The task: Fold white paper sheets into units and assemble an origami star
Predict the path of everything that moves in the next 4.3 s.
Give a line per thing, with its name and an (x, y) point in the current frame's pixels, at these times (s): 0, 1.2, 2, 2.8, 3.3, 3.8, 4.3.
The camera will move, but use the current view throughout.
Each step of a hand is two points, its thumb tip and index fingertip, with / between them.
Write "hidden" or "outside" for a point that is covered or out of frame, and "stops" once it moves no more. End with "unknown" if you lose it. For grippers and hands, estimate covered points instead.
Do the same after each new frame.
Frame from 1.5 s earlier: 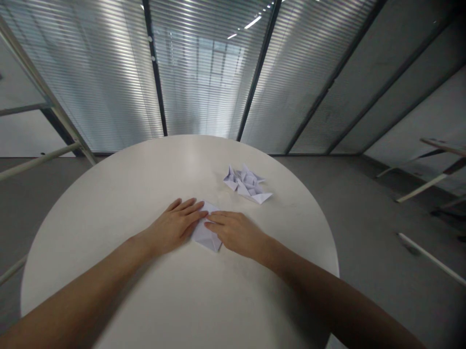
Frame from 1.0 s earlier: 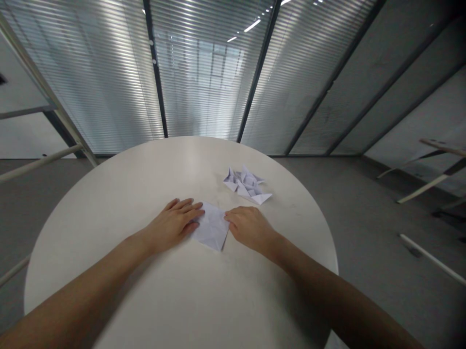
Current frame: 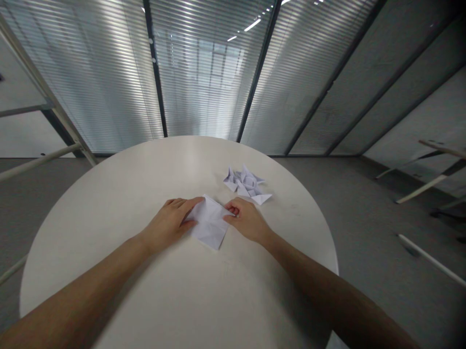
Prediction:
white origami paper: (210, 222) (207, 220) (208, 220) (208, 228) (208, 232) (209, 229) (211, 229)
left hand: (195, 219)/(203, 200) (190, 221)/(197, 224) (192, 217)/(197, 206) (186, 219)/(190, 224) (184, 229)/(198, 226) (205, 238)/(203, 220) (205, 238)/(205, 227)
right hand: (226, 216)/(225, 212) (229, 216)/(224, 221) (228, 214)/(220, 204) (227, 216)/(220, 218) (228, 222)/(216, 222) (212, 239)/(212, 220) (212, 241)/(212, 223)

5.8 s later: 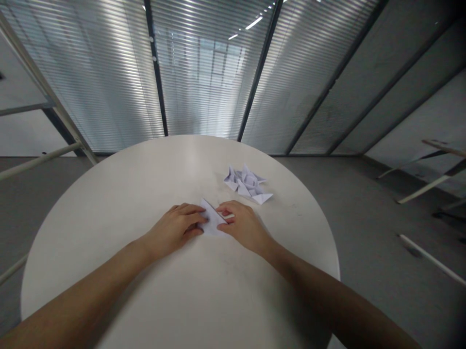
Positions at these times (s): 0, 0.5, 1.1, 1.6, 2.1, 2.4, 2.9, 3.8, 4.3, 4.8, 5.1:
white origami paper: (211, 221) (214, 221) (208, 220) (206, 221) (206, 220) (207, 218) (205, 229) stops
left hand: (202, 229)/(208, 223) (199, 224)/(199, 222) (210, 234)/(203, 224) (214, 234)/(206, 222) (197, 222)/(202, 211) (200, 222)/(209, 205) (199, 217)/(205, 214) (195, 240)/(206, 229) (197, 229)/(201, 224) (204, 243)/(204, 221) (197, 237)/(200, 225)
right hand: (220, 225)/(215, 212) (220, 226)/(217, 202) (210, 220)/(210, 209) (205, 226)/(213, 192) (214, 226)/(205, 206) (209, 222)/(208, 212) (217, 221)/(209, 212) (219, 238)/(210, 230) (210, 231)/(206, 213) (212, 239)/(210, 221) (217, 237)/(213, 227)

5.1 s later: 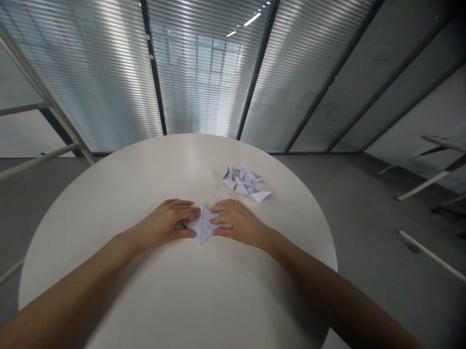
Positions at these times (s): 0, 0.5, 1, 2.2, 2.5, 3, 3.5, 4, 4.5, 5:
white origami paper: (203, 225) (203, 226) (204, 223) (204, 215) (203, 214) (202, 217) (201, 223) stops
left hand: (194, 235)/(197, 223) (194, 224)/(185, 227) (194, 217)/(196, 215) (187, 220)/(194, 224) (190, 214)/(195, 210) (190, 213)/(188, 215) (189, 225)/(185, 226) (196, 228)/(193, 226) (196, 222)/(192, 224) (197, 214)/(197, 213)
right hand: (214, 235)/(210, 225) (214, 222)/(221, 222) (212, 220)/(210, 210) (220, 219)/(214, 223) (216, 214)/(214, 212) (216, 212)/(214, 212) (217, 227)/(213, 225) (205, 233)/(211, 225) (203, 227)/(208, 224) (208, 217)/(219, 231)

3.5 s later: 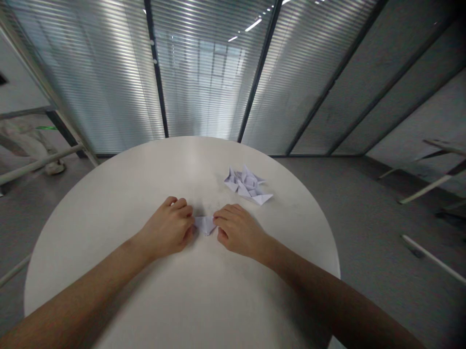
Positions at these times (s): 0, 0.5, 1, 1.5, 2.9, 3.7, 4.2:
white origami paper: (205, 225) (206, 225) (206, 223) (205, 224) (207, 217) (208, 216) (211, 217)
left hand: (193, 227)/(189, 228) (200, 230)/(197, 227) (200, 223)/(196, 226) (201, 215)/(201, 215) (211, 229)/(203, 221) (211, 227)/(202, 219) (211, 224)/(203, 214)
right hand: (220, 229)/(216, 227) (208, 234)/(215, 227) (207, 229)/(211, 226) (212, 219)/(223, 233) (206, 228)/(212, 214) (208, 222)/(212, 211) (215, 220)/(212, 209)

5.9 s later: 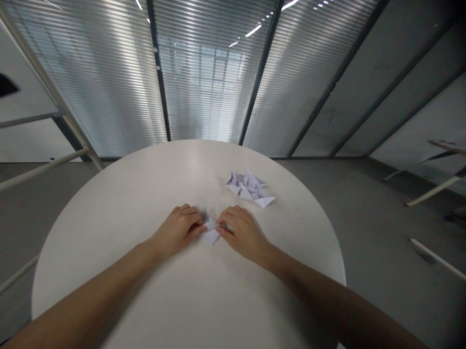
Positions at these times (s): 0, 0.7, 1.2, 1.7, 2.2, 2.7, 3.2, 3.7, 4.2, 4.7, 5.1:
white origami paper: (211, 231) (211, 233) (210, 233) (211, 235) (213, 235) (216, 236) (214, 241) (214, 240) (210, 235) (212, 237) (213, 221)
left hand: (207, 228)/(200, 231) (205, 239)/(205, 240) (206, 238)/(204, 241) (207, 230)/(199, 234) (208, 228)/(204, 225) (211, 228)/(212, 224) (213, 239)/(207, 228) (213, 239)/(207, 226) (210, 231)/(207, 226) (212, 229)/(208, 229) (212, 233)/(212, 209)
right hand: (218, 226)/(219, 228) (218, 241)/(219, 238) (213, 245)/(216, 242) (218, 227)/(221, 231) (220, 223)/(223, 226) (220, 224)/(225, 220) (216, 238)/(218, 230) (216, 236)/(218, 232) (215, 230)/(220, 232) (216, 231)/(217, 228) (220, 219)/(216, 210)

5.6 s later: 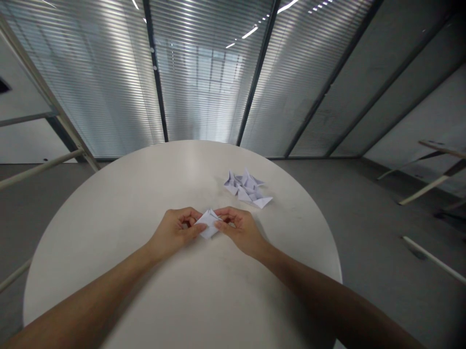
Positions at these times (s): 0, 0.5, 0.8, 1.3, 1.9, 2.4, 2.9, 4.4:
left hand: (206, 226)/(205, 224) (208, 230)/(204, 230) (209, 231)/(205, 231) (210, 231)/(206, 231) (209, 226)/(205, 224) (207, 231)/(209, 231) (205, 233)/(211, 232) (202, 232)/(197, 234)
right hand: (215, 224)/(211, 217) (213, 223)/(215, 225) (214, 223)/(216, 226) (214, 225)/(214, 227) (213, 225)/(219, 236) (213, 227)/(208, 225) (215, 225)/(213, 229) (212, 240)/(212, 228)

